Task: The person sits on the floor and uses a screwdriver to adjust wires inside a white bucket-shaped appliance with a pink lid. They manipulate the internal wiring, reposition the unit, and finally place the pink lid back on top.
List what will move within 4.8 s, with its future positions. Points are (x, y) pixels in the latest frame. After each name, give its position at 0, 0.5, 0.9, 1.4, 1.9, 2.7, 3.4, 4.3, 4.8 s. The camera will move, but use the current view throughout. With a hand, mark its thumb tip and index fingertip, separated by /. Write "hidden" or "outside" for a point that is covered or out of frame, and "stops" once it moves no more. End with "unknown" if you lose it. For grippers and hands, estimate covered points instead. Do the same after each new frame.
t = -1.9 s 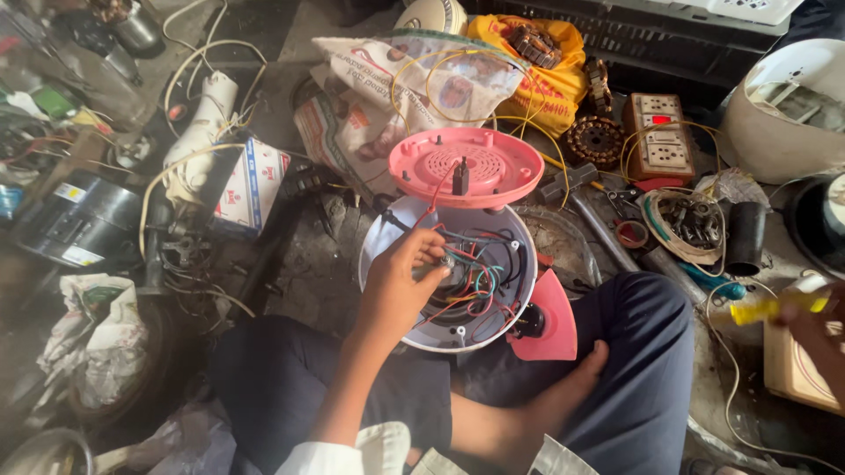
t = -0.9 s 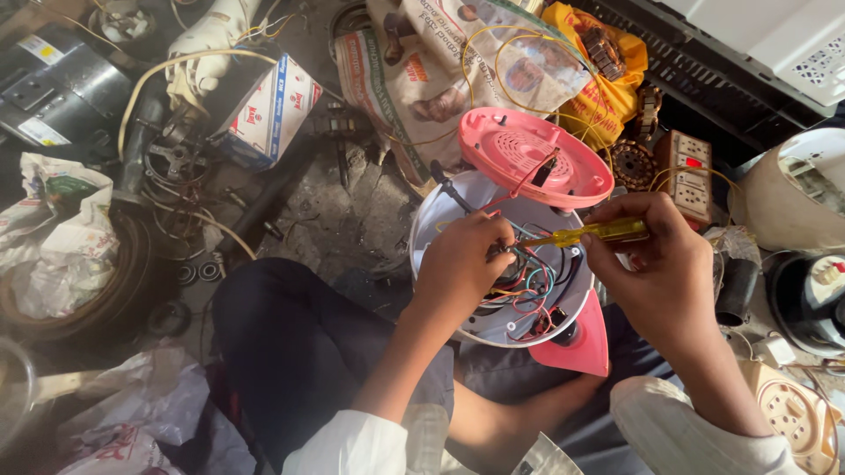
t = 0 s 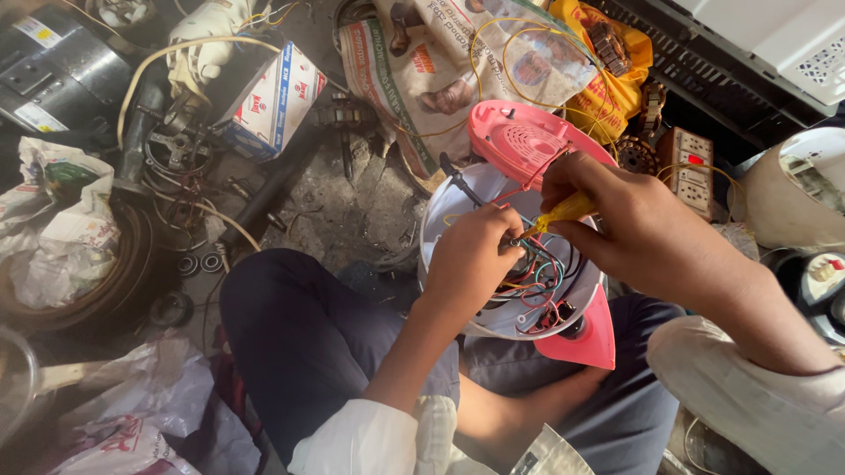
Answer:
yellow screwdriver: (557, 215) (560, 218) (575, 221) (575, 223) (566, 221) (564, 204) (558, 215) (554, 213) (555, 205)
left hand: (521, 252)/(513, 234) (523, 251)/(515, 232) (521, 250)/(515, 237) (519, 246)/(514, 238) (522, 248)/(514, 238) (502, 241)/(511, 229) (524, 253)/(507, 239) (526, 253)/(507, 239) (516, 247)/(499, 234)
right hand: (557, 230)/(555, 189) (563, 237)/(559, 203) (576, 237)/(578, 200) (576, 239)/(577, 197) (566, 238)/(570, 198) (552, 212)/(564, 175) (542, 223)/(559, 184) (560, 230)/(547, 188) (547, 216)/(557, 181)

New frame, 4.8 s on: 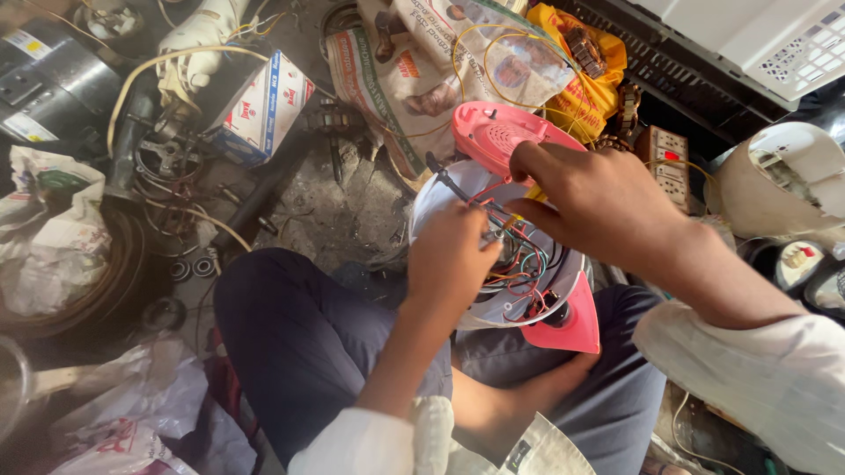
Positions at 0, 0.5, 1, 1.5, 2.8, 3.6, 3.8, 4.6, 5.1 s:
yellow screwdriver: (532, 197) (528, 192) (523, 177) (511, 173) (501, 202) (512, 202) (526, 197) (519, 198) (594, 422)
left hand: (497, 240)/(479, 228) (360, 184)/(355, 192) (348, 181)/(349, 188) (354, 179)/(354, 188) (489, 214)/(490, 211) (496, 215)/(495, 211) (493, 221)/(492, 209) (505, 219)/(499, 214) (395, 175)/(403, 179)
right hand: (525, 207)/(534, 173) (530, 218)/(517, 174) (518, 177)/(532, 151) (514, 193)/(520, 146) (548, 208)/(526, 196) (525, 212)/(561, 193) (547, 217)/(551, 185) (568, 206)/(572, 191) (589, 435)/(597, 421)

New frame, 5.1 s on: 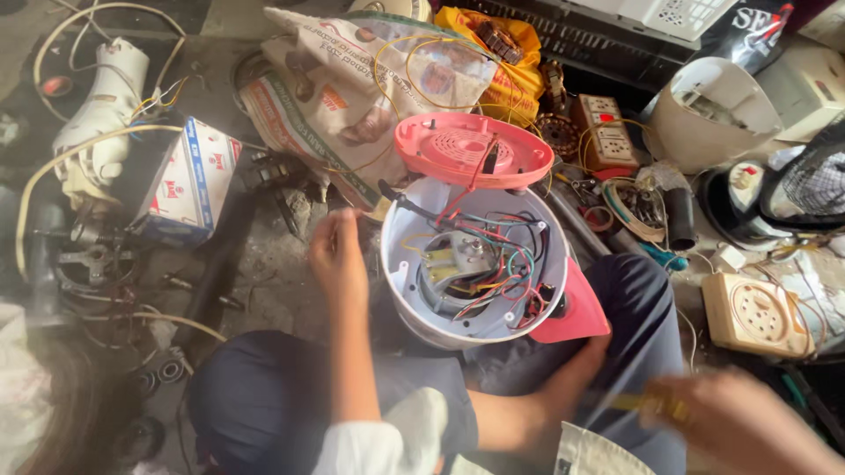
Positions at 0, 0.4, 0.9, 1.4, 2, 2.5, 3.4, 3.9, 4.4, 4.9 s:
white bucket-shaped appliance body: (473, 261) (464, 267) (506, 280) (503, 281) (500, 281) (500, 282) (498, 283) (494, 285) (498, 301) (502, 301)
yellow screwdriver: (640, 404) (623, 402) (603, 399) stops
round pink lid: (473, 150) (473, 150) (526, 168) (538, 177) (536, 179) (536, 181) stops
pink switch panel: (574, 309) (574, 309) (588, 311) (592, 308) (583, 309) (585, 309) (583, 309) (571, 311) (567, 309) (569, 305)
left hand: (352, 222)/(361, 222) (372, 253)/(382, 248) (399, 245)/(400, 250) (400, 248)/(410, 253) (400, 259)/(414, 254) (396, 256)/(409, 256) (379, 262)/(410, 257) (397, 289)/(403, 286) (409, 292)/(418, 294) (411, 294)/(416, 291)
right hand: (641, 419)/(641, 400) (542, 230)/(551, 224) (582, 265)/(572, 259) (576, 268)/(571, 258) (574, 271)/(569, 259) (575, 271)/(569, 258) (573, 275)/(567, 261) (579, 276)/(573, 264) stops

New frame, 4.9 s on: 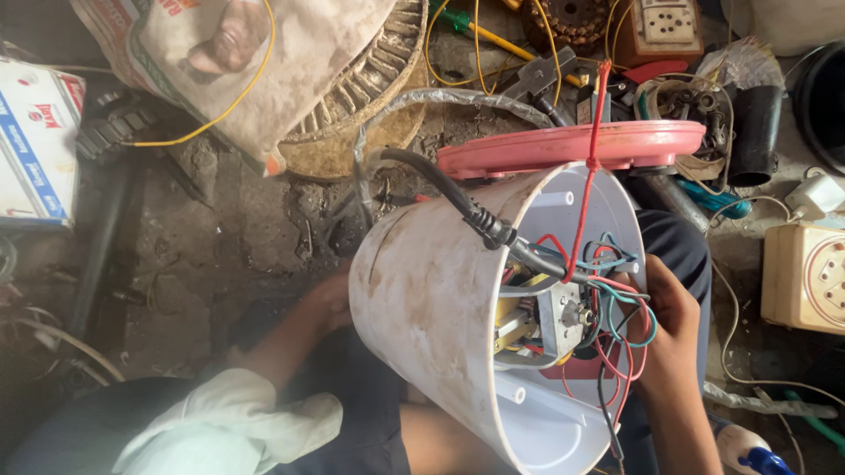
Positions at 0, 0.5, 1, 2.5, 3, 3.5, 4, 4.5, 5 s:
white bucket-shaped appliance body: (496, 314) (489, 320) (491, 308) (486, 309) (480, 280) (512, 229) (492, 292) (492, 321) (472, 308)
yellow screwdriver: outside outside outside outside outside outside outside (666, 449) (733, 378)
round pink lid: (570, 148) (566, 162) (575, 148) (564, 143) (559, 126) (576, 87) (552, 146) (542, 149) (528, 143)
pink switch panel: (581, 364) (590, 393) (585, 364) (570, 361) (579, 343) (573, 332) (553, 342) (571, 369) (566, 367)
left hand: (392, 274)/(406, 263) (395, 263)/(415, 256) (384, 268)/(401, 262) (384, 263)/(401, 264) (374, 258)/(396, 243) (371, 206)/(403, 211) (410, 254)/(394, 193) (558, 265)/(535, 204) (523, 264)/(506, 202)
right hand: (616, 289)/(614, 266) (613, 283)/(608, 278) (618, 290)/(616, 266) (612, 288)/(604, 266) (659, 310)/(679, 267) (581, 395)/(650, 348) (530, 443)/(518, 422) (595, 472)/(606, 451) (744, 393)/(721, 341)

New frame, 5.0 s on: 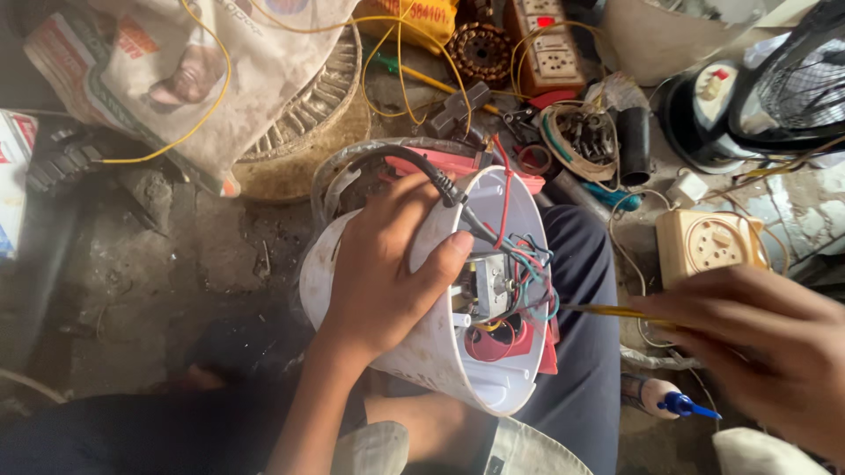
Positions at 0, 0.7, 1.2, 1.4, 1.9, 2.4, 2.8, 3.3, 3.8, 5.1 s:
white bucket-shaped appliance body: (429, 288) (427, 282) (446, 285) (448, 286) (442, 283) (441, 283) (444, 283) (440, 281) (438, 282) (415, 296)
yellow screwdriver: (634, 314) (576, 295) (586, 290) (587, 291) (585, 287) (623, 287) (588, 284) (567, 292) (571, 284) (561, 287)
left hand: (463, 243)/(444, 201) (505, 326)/(529, 306) (501, 315)/(503, 305) (506, 303)/(518, 285) (497, 304)/(509, 287) (496, 299)/(509, 285) (504, 296)/(514, 284) (503, 294)/(511, 283) (509, 294)/(516, 281) (467, 231)/(452, 221)
right hand: (644, 324)/(620, 287) (608, 317)/(586, 288) (618, 312)/(602, 284) (622, 312)/(597, 284) (621, 310)/(600, 284) (615, 309)/(591, 276) (596, 303)/(605, 278) (582, 295)/(592, 306) (592, 300)/(597, 287) (583, 305)/(586, 285)

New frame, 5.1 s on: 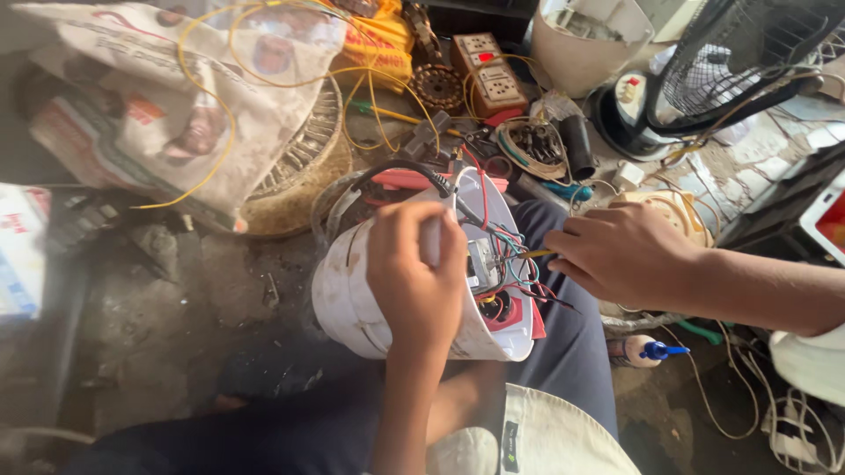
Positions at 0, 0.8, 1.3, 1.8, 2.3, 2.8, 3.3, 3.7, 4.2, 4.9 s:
white bucket-shaped appliance body: (422, 274) (436, 268) (440, 272) (443, 271) (450, 273) (446, 270) (437, 274) (441, 283) (427, 277) (431, 282)
yellow screwdriver: (539, 253) (569, 245) (565, 249) (569, 249) (586, 246) (571, 243) (549, 248) (552, 253) (596, 298) (667, 371)
left hand: (453, 213)/(440, 209) (487, 253)/(490, 251) (489, 255)/(494, 255) (491, 253)/(495, 252) (502, 285)/(501, 266) (359, 247)/(350, 246) (398, 237)/(396, 210) (400, 248)/(395, 219) (320, 286)/(345, 273) (309, 300)/(344, 291)
right hand: (560, 267)/(559, 250) (572, 251)/(564, 228) (566, 258)/(563, 237) (566, 258)/(567, 242) (573, 260)/(562, 231) (567, 259)/(566, 232) (561, 255)/(565, 238) (559, 257)/(557, 247) (590, 465)/(572, 396) (490, 370)/(496, 343)

